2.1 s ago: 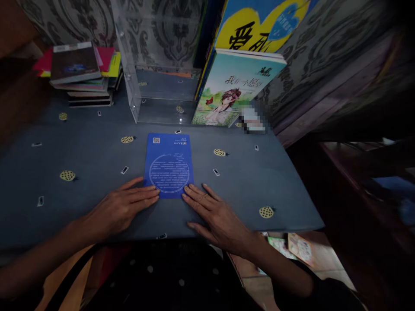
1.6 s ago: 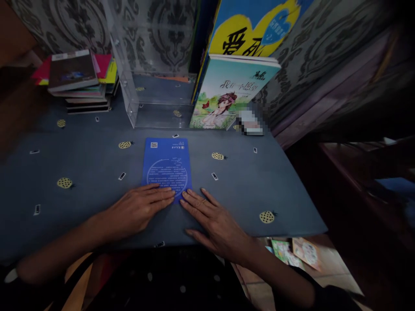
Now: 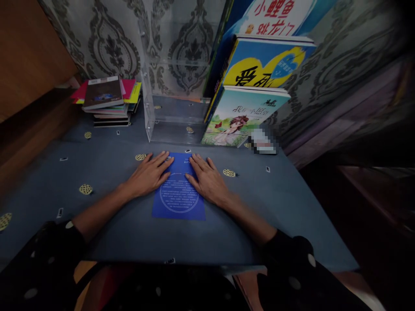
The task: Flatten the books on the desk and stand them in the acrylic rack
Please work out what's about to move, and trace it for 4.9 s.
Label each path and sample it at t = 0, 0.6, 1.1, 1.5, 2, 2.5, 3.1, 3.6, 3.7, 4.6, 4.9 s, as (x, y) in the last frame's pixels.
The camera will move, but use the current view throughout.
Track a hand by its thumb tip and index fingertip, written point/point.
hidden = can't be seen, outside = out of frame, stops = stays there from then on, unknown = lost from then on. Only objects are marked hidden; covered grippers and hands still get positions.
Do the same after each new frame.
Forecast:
blue notice booklet: (180, 185) (180, 185) (180, 185) (180, 185) (180, 185) (180, 185) (191, 162) (202, 152) (201, 153) (196, 193) (196, 193)
left hand: (170, 172)/(174, 159) (179, 209)/(186, 181) (180, 219)/(190, 187) (176, 172)/(175, 156) (179, 160)/(169, 154) (169, 170)/(165, 161) (183, 163)/(184, 152) (194, 165)/(191, 159) (193, 166)/(191, 161) (173, 182)/(189, 177) (173, 181)/(189, 174)
right hand: (186, 174)/(187, 159) (187, 173)/(187, 158) (188, 193)/(183, 174) (184, 206)/(185, 183) (184, 207)/(185, 184) (184, 206)/(186, 183) (209, 175)/(205, 166) (219, 168)/(217, 172) (219, 168)/(215, 171) (184, 173)/(172, 160) (185, 171)/(181, 159)

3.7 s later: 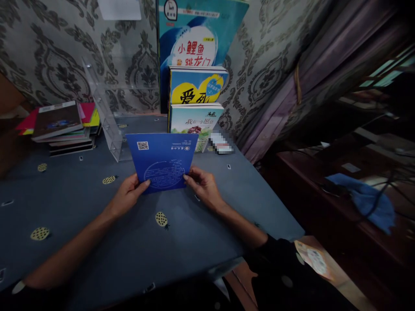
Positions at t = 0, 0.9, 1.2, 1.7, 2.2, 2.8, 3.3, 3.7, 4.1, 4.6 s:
blue notice booklet: (163, 166) (169, 204) (169, 204) (169, 204) (169, 204) (169, 204) (169, 204) (169, 204) (170, 205) (178, 181)
left hand: (156, 180)/(157, 175) (146, 198)/(161, 190) (146, 198)/(161, 187) (147, 194)/(154, 176) (140, 242)/(159, 226) (201, 263)/(211, 239) (166, 210)/(175, 196) (154, 187)/(155, 174) (159, 190)/(160, 185) (159, 181)/(166, 167)
right hand: (183, 176)/(182, 179) (153, 188)/(140, 178) (155, 185)/(151, 173) (173, 186)/(169, 172) (170, 189)/(169, 172) (170, 189)/(170, 172) (176, 195)/(172, 179) (178, 221)/(176, 194) (182, 215)/(181, 188) (207, 182)/(204, 179)

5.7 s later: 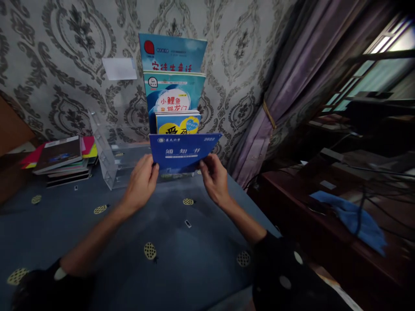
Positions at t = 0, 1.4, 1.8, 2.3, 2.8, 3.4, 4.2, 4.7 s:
right hand: (200, 162)/(198, 161) (196, 162)/(194, 163) (195, 162)/(194, 163) (196, 160)/(193, 153) (195, 161)/(191, 154) stops

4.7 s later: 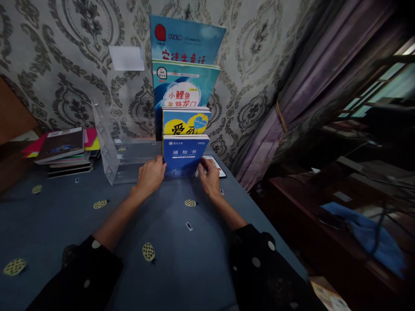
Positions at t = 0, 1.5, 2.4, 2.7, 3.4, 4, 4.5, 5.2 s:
dark brown glossy book: (61, 144) (58, 146) (62, 204) (60, 205) (84, 238) (133, 235) stops
left hand: (164, 163)/(162, 163) (57, 162)/(63, 148) (46, 238)/(65, 217) (67, 186)/(69, 176) (88, 211)/(94, 198) (114, 213)/(119, 200) (119, 214)/(124, 202) (145, 204)/(153, 194)
right hand: (199, 164)/(196, 156) (193, 191)/(189, 188) (192, 193)/(188, 191) (192, 193)/(188, 191) (191, 195)/(185, 194) (151, 215)/(147, 203) (150, 219)/(145, 207) (150, 221)/(144, 209)

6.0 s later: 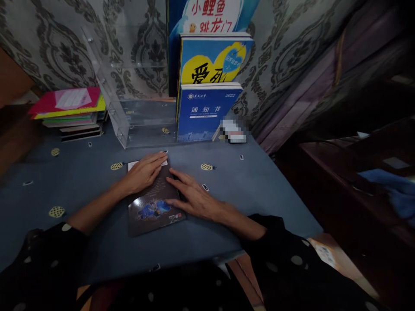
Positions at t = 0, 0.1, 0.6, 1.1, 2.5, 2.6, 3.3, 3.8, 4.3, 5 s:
left hand: (161, 167)/(169, 158) (161, 167)/(169, 159) (162, 176)/(173, 168) (164, 206)/(182, 201) (117, 197)/(133, 187) (115, 211)/(133, 201) (118, 246)/(139, 232) (118, 245)/(139, 234) (132, 188)/(136, 172) (158, 169)/(166, 160)
right hand: (167, 203)/(164, 180) (171, 222)/(165, 184) (175, 227)/(172, 178) (175, 228)/(174, 176) (139, 185)/(134, 170) (139, 185)/(136, 169) (121, 200)/(120, 177) (149, 179)/(154, 158) (158, 175)/(159, 158) (161, 174)/(159, 157)

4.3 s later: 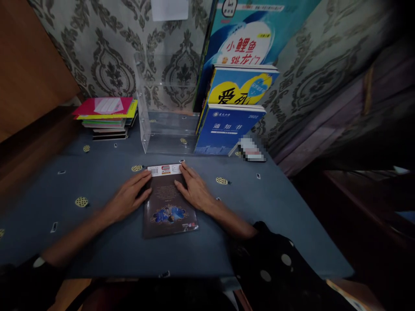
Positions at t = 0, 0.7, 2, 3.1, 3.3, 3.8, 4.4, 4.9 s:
left hand: (150, 190)/(155, 175) (176, 176)/(183, 168) (154, 187)/(162, 179) (157, 187)/(160, 172) (166, 184)/(170, 170) (179, 179)/(185, 169) (180, 178)/(189, 171) (173, 183)/(181, 178)
right hand: (174, 182)/(176, 165) (177, 181)/(177, 165) (182, 192)/(178, 177) (176, 185)/(178, 168) unknown

